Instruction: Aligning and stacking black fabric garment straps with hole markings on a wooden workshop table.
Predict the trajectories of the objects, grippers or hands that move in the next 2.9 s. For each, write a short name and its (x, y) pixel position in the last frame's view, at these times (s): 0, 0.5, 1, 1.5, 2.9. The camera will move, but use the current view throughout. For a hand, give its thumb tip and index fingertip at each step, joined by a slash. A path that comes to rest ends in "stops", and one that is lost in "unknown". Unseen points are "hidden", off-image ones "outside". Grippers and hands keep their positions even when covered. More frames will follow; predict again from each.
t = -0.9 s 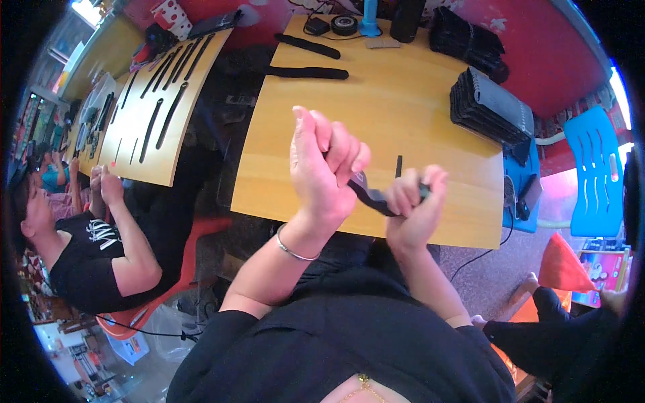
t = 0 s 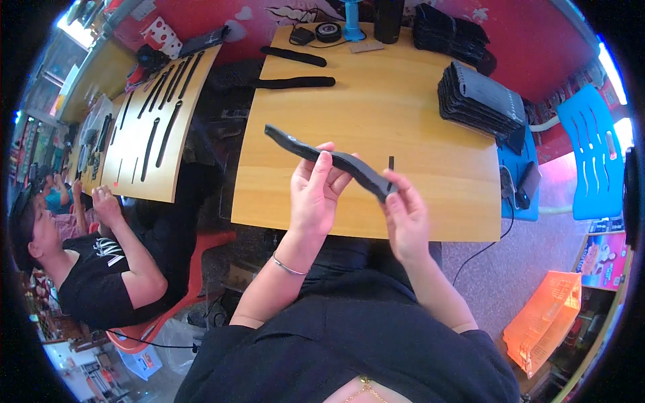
bundle of black fabric straps: (333, 159) (336, 172) (336, 170) (342, 183) (342, 183)
left hand: (325, 152)/(333, 143) (315, 158)/(324, 144) (310, 160)/(322, 145) (287, 165)/(299, 173) (296, 174)/(298, 188)
right hand: (394, 190)/(389, 171) (404, 187)/(393, 177) (405, 186)/(394, 173) (418, 183)/(417, 169) (482, 129)/(501, 111)

